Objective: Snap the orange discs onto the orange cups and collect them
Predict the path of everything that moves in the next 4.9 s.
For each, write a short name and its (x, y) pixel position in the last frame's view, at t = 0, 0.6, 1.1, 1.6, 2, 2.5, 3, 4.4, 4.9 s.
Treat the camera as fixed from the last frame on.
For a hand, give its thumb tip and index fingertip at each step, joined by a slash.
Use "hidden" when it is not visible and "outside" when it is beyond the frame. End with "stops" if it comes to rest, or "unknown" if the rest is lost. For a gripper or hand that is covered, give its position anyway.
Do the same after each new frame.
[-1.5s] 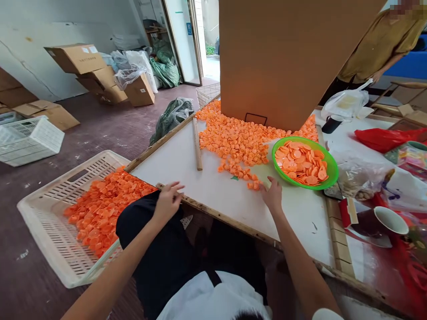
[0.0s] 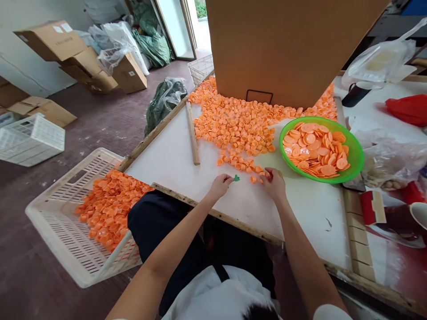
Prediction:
small green scrap: (236, 179) (250, 190) (276, 272) hidden hidden hidden hidden hidden hidden
heap of orange cups: (237, 127) (237, 127) (237, 127) (237, 127) (237, 127) (239, 127) (235, 146) (228, 165) (228, 165)
handful of orange discs: hidden hidden hidden hidden hidden hidden hidden (316, 143) (320, 153)
left hand: (233, 178)/(231, 182) (249, 195)/(243, 199) (236, 191)/(234, 189) (221, 183)/(219, 182) (211, 143)/(208, 140) (234, 123)/(227, 112) (231, 132)/(229, 126) unknown
right hand: (262, 175)/(265, 170) (249, 194)/(248, 190) (274, 259)/(277, 260) (267, 258)/(269, 257) (259, 188)/(260, 180) (255, 122)/(265, 116) (244, 133)/(249, 127) (301, 156)/(325, 136) (310, 156)/(327, 142)

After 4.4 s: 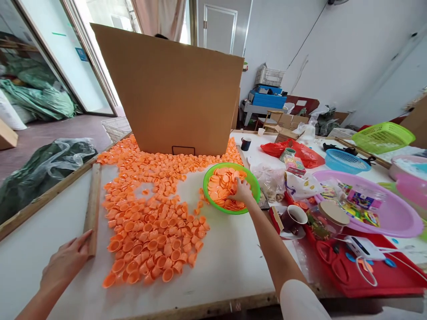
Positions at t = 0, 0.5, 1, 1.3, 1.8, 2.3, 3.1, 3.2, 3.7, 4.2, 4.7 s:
wooden stick: hidden (86, 214) (87, 213) (84, 216) (84, 216) (84, 216) (105, 199) (110, 199) stops
heap of orange cups: (153, 236) (153, 236) (153, 236) (153, 236) (153, 236) (153, 236) (163, 240) (165, 236) (166, 228) (177, 222) (171, 227)
handful of orange discs: (232, 185) (238, 191) (236, 192) (241, 189) (234, 246) (223, 265) (217, 265) stops
right hand: (227, 198)/(237, 177) (233, 196)/(240, 181) (237, 194)/(240, 182) (238, 188)/(243, 177) (232, 241)/(238, 221) (230, 250)/(231, 237) (190, 264)/(186, 256) (191, 254)/(185, 249) (210, 245)/(209, 242) (206, 245)/(206, 245) (192, 259)/(196, 259)

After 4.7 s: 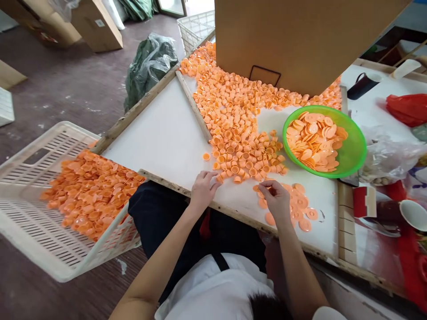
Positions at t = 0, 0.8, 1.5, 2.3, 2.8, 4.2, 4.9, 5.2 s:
orange disc: hidden (242, 196) (228, 190) (228, 190) (225, 190) (162, 160) stops
small orange cup: (220, 179) (228, 190) (226, 195) (226, 195) (224, 194) hidden hidden hidden
left hand: (219, 182)/(219, 174) (233, 190)/(228, 191) (228, 192)/(227, 192) (229, 193)/(224, 191) (222, 190)/(222, 189) (231, 192)/(232, 188) (246, 193)/(243, 191) (243, 191)/(242, 192)
right hand: (260, 185)/(261, 187) (243, 195)/(244, 191) (226, 189)/(229, 191) (225, 192)/(230, 193) (230, 192)/(232, 190) (247, 191)/(250, 188) (243, 193)/(246, 191) (243, 191)/(246, 193)

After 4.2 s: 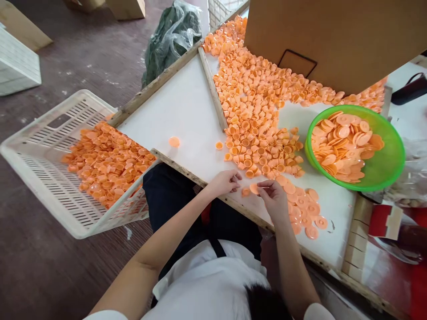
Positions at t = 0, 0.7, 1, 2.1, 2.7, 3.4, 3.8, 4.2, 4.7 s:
orange disc: (254, 188) (254, 188) (253, 187) (206, 165) (193, 152) stops
orange disc: hidden hidden hidden hidden (286, 180) (252, 187) (250, 190) (244, 187) (243, 187)
small orange cup: (245, 191) (252, 194) (252, 192) (205, 168) hidden hidden hidden hidden hidden
small orange cup: hidden hidden hidden hidden (246, 180) (249, 190) (248, 192) (243, 192) (242, 192)
left hand: (240, 186)/(241, 182) (255, 189)/(252, 187) (253, 187)/(250, 187) (204, 162)/(204, 157) (244, 176)/(246, 178) (248, 191)/(252, 181) (244, 191)/(254, 191) (245, 186)/(246, 187) (246, 186)/(245, 188)
right hand: (257, 188)/(260, 185) (253, 189)/(255, 187) (252, 187)/(254, 189) (281, 182)/(284, 179) (285, 180)/(287, 180) (253, 187)/(253, 187) (250, 188)/(252, 189) (244, 186)/(247, 189) (244, 186)/(247, 188)

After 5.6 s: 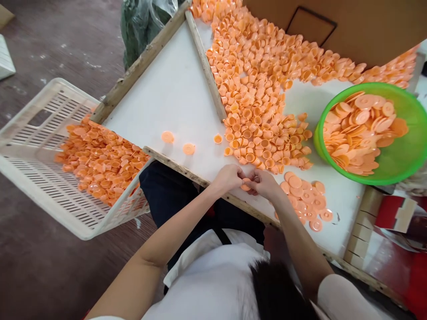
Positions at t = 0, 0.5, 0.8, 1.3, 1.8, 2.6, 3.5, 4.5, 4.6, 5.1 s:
orange disc: (246, 183) (210, 169) (191, 159) stops
orange disc: hidden hidden (295, 179) (260, 183) (252, 183) (249, 183) hidden (201, 166) stops
orange disc: hidden hidden hidden hidden hidden hidden (294, 189) (259, 187) (260, 188) (246, 183)
small orange cup: (246, 188) (210, 174) hidden hidden hidden hidden hidden hidden hidden hidden
small orange cup: hidden hidden (229, 152) (245, 182) (252, 180) (249, 189) hidden hidden hidden hidden
left hand: (247, 183)/(245, 183) (208, 169)/(210, 164) (226, 157)/(228, 150) (243, 180)/(242, 182) (248, 179)/(248, 182) (249, 187)/(246, 185) (220, 162)/(221, 157) (244, 179)/(244, 182) (244, 178)/(244, 181) (246, 184)/(245, 184)
right hand: (241, 181)/(250, 182) (287, 179)/(290, 178) (296, 179)/(299, 172) (263, 183)/(266, 184) (252, 182)/(255, 183) (249, 184)/(254, 186) (294, 188)/(298, 182) (261, 185)/(264, 185) (261, 185)/(264, 185) (247, 182)/(252, 185)

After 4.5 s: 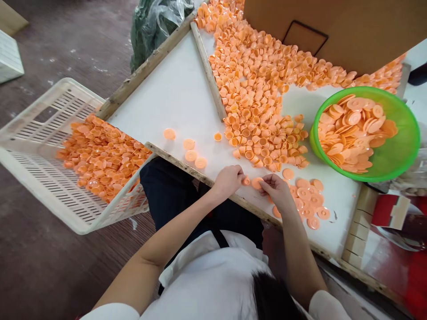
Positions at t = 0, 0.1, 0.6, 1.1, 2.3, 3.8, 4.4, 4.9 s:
orange disc: (258, 183) (258, 183) (245, 180) (246, 179) (196, 155) stops
orange disc: hidden hidden hidden hidden (286, 174) (246, 182) (246, 183) (208, 160)
small orange cup: hidden hidden hidden hidden (245, 179) (246, 187) (246, 187) hidden
left hand: (243, 175)/(243, 179) (243, 175)/(243, 178) (245, 180)/(243, 180) (246, 181)/(243, 181) (243, 174)/(241, 178) (245, 185)/(245, 183) (244, 183)/(244, 183) (204, 159)/(207, 152)
right hand: (260, 181)/(262, 182) (259, 181)/(262, 182) (245, 178)/(250, 182) (241, 179)/(250, 180) (288, 174)/(292, 174) (247, 181)/(251, 183) (244, 181)/(250, 180) (284, 181)/(289, 179)

